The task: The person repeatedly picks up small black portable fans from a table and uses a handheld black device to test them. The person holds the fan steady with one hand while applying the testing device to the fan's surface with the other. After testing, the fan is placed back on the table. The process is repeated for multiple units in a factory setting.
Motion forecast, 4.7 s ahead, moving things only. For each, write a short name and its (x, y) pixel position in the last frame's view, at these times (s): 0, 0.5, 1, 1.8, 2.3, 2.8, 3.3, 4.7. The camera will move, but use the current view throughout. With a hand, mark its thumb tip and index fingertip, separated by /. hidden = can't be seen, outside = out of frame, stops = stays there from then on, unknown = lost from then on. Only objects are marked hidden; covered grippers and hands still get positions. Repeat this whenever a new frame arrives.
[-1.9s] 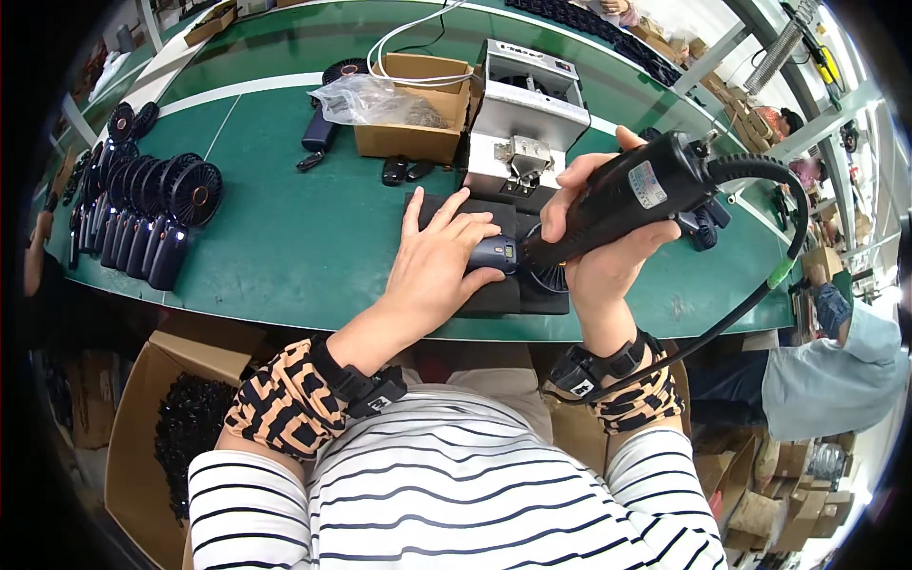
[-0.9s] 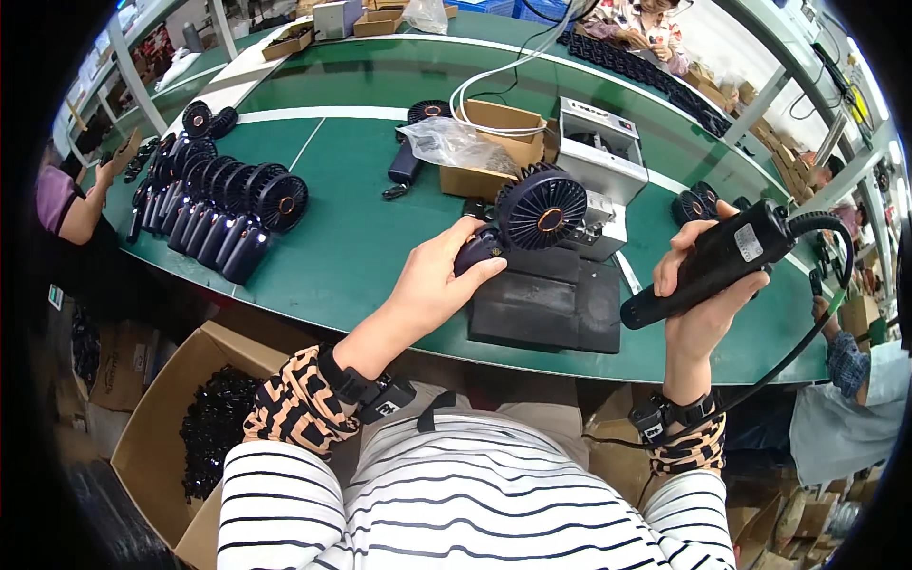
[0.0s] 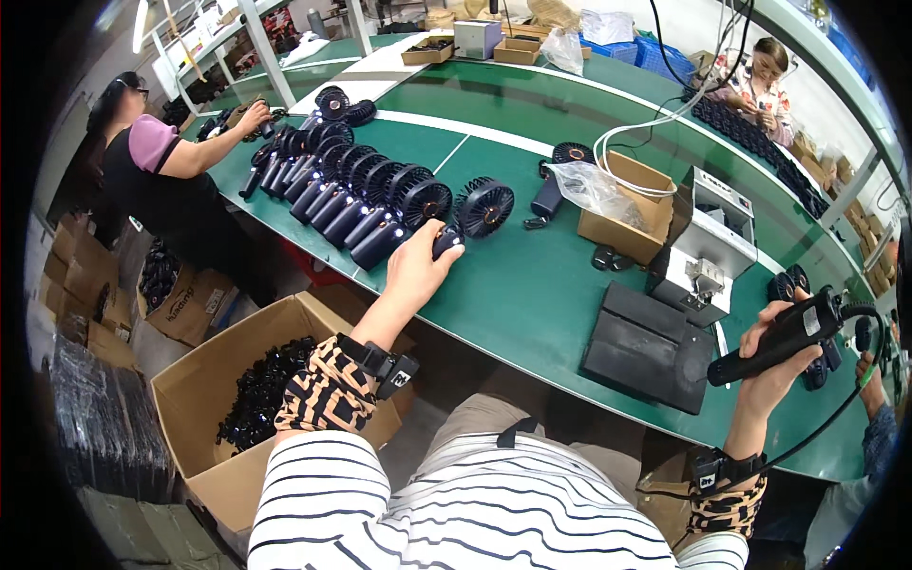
black electric screwdriver: (778, 338) (773, 343) (777, 331) (782, 323) (786, 328) (803, 345) (856, 429) (788, 233)
dark handheld fan: (469, 219) (434, 226) (425, 101) (405, 119) stops
bunch of dark handheld fans: (398, 212) (405, 208) (395, 91) (384, 113) stops
dark handheld fan: hidden hidden hidden hidden hidden (786, 307) (786, 307) (677, 357)
left hand: (458, 250)/(443, 233) (415, 261)/(388, 215) (412, 142)/(379, 107) (398, 142)/(367, 122) (383, 128)/(368, 112) (544, 286)/(571, 242) (769, 401)/(791, 373) (644, 371)/(666, 328)
right hand: (822, 354)/(796, 285) (812, 353)/(792, 290) (815, 342)/(799, 287) (816, 327)/(809, 287) (819, 333)/(810, 287) (838, 366)/(814, 300) (873, 440)/(867, 390) (834, 243)/(787, 177)

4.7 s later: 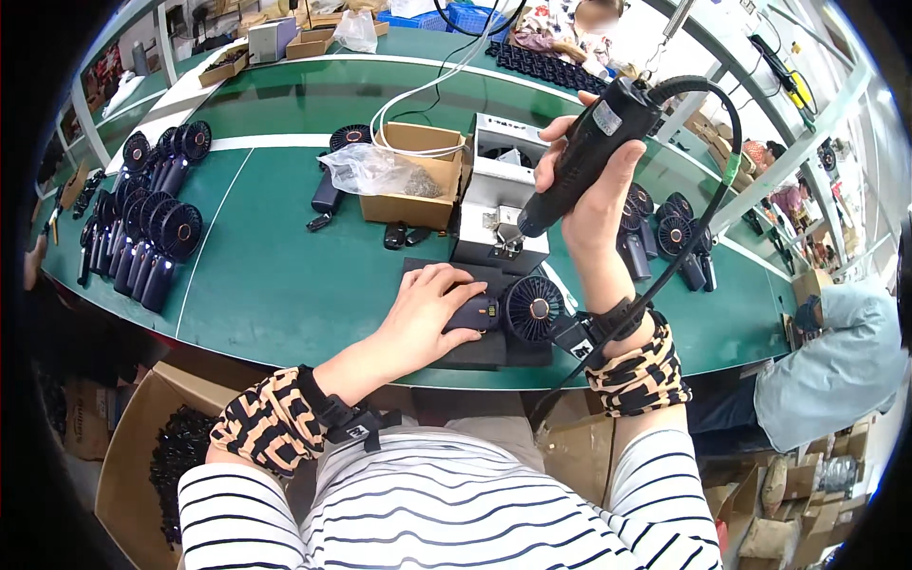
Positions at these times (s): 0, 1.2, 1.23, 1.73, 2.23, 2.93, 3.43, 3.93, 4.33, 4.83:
black electric screwdriver: (587, 154) (576, 170) (579, 167) (584, 180) (600, 215) (580, 231) (576, 224) (579, 172) (602, 257) (591, 282)
right hand: (651, 149)/(580, 95) (644, 175)/(572, 108) (642, 173)/(573, 104) (649, 178)/(575, 111) (678, 230)/(590, 138) (649, 243)/(567, 171) (643, 236)/(562, 161) (643, 183)/(572, 111) (671, 293)/(586, 181) (658, 318)/(575, 216)

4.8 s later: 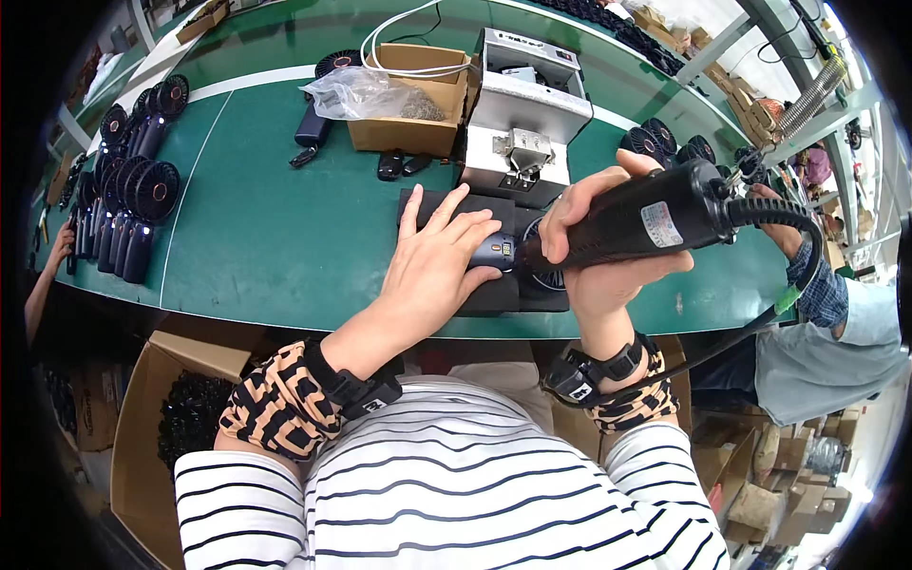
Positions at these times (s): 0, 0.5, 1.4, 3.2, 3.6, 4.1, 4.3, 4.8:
black electric screwdriver: (628, 219) (652, 209) (670, 226) (641, 103) (588, 84) (593, 142) (582, 153) (583, 165)
dark handheld fan: (520, 254) (515, 248) (183, 195) (172, 200) stops
left hand: (490, 273)/(497, 225) (480, 265)/(492, 219) (185, 227)/(167, 207) (472, 275)/(477, 232) (479, 266)/(479, 217) stops
right hand: (707, 273)/(609, 140) (755, 267)/(654, 123) (741, 247)/(677, 156) (721, 128)/(638, 44) (657, 87)/(581, 23) (674, 169)/(582, 68) (658, 174)/(570, 84) (664, 191)/(571, 95)

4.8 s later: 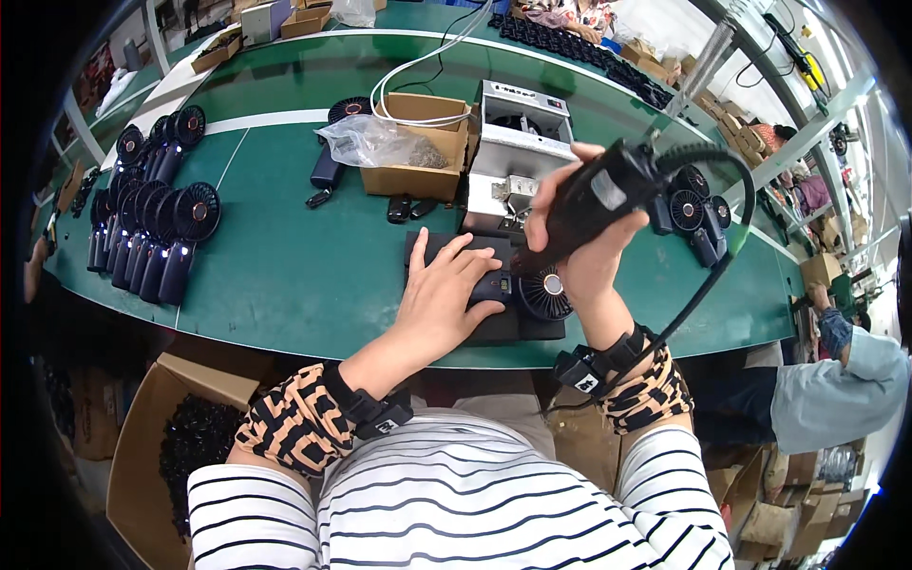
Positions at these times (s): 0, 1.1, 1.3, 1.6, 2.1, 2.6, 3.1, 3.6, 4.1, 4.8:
black electric screwdriver: (590, 204) (616, 228) (609, 234) (603, 273) (675, 248) (628, 246) (645, 240) (762, 262) (759, 276) (637, 149)
dark handheld fan: (517, 286) (521, 286) (521, 288) (518, 289) (472, 223) (320, 209) (210, 231) stops
dark handheld fan: hidden hidden hidden hidden hidden hidden hidden (649, 231) (630, 231) (507, 290)
left hand: (495, 307)/(496, 264) (496, 304)/(495, 261) (495, 306)/(496, 263) (495, 309)/(501, 262) (448, 268)/(433, 231) (309, 248)/(296, 239) (239, 243)/(225, 198) (657, 292)/(664, 270) (670, 261)/(688, 243) (479, 318)/(478, 273)
right hand: (666, 221)/(575, 137) (687, 266)/(602, 151) (679, 268)/(596, 166) (668, 322)/(580, 198) (752, 280)/(677, 167) (706, 266)/(628, 178) (699, 252)/(635, 181) (798, 275)/(765, 216) (796, 294)/(766, 235) (703, 156)/(634, 83)

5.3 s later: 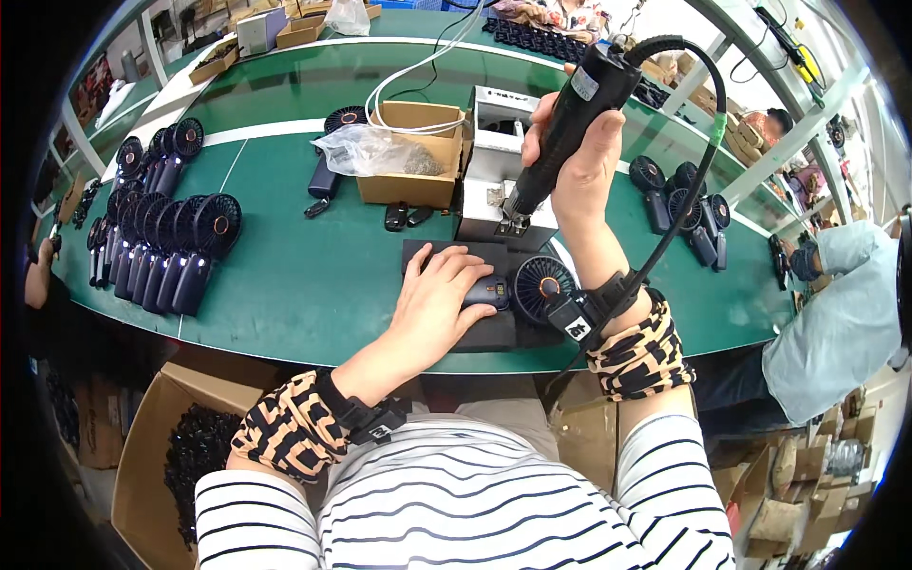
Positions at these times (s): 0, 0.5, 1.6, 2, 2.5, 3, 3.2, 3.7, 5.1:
black electric screwdriver: (574, 128) (582, 181) (580, 207) (589, 220) (605, 159) (579, 128) (585, 146) (605, 217) (609, 226)
left hand: (488, 312)/(486, 269) (489, 308)/(488, 266) (507, 305)/(499, 261) (510, 308)/(501, 266) (490, 310)/(489, 268) (490, 313)/(488, 270) (490, 310)/(489, 269) (489, 309)/(489, 266) (501, 316)/(496, 307)
right hand: (627, 122)/(566, 67) (645, 195)/(569, 113) (643, 203)/(596, 141) (649, 220)/(598, 152) (640, 157)/(609, 92) (560, 108)/(581, 72) (566, 126)/(584, 81) (578, 232)/(608, 145) (594, 249)/(603, 145)

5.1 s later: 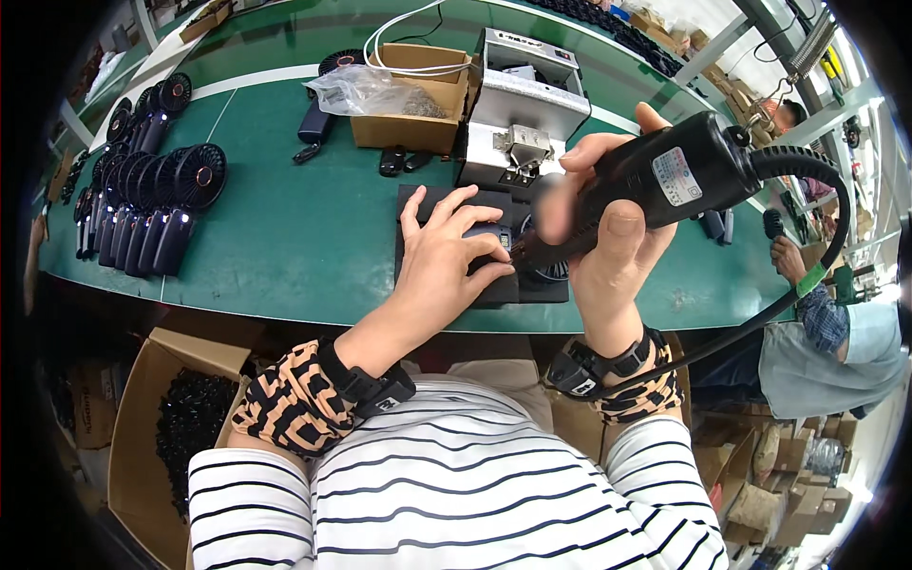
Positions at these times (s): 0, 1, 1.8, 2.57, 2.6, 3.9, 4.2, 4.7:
black electric screwdriver: (641, 185) (650, 184) (616, 240) (642, 132) (644, 138) (600, 136) (607, 154) (681, 133)
left hand: (501, 272)/(497, 262) (490, 263)/(493, 216) (491, 267)/(495, 217) (488, 264)/(492, 218) (489, 264)/(493, 217) (491, 267)/(493, 218) (492, 267)/(494, 219) (488, 258)/(491, 210)
right hand: (630, 209)/(634, 97) (632, 209)/(654, 98) (584, 276)/(614, 152) (719, 145)/(631, 64) (720, 151)/(627, 64) (681, 145)/(558, 89) (682, 169)/(556, 121) (773, 161)/(651, 55)

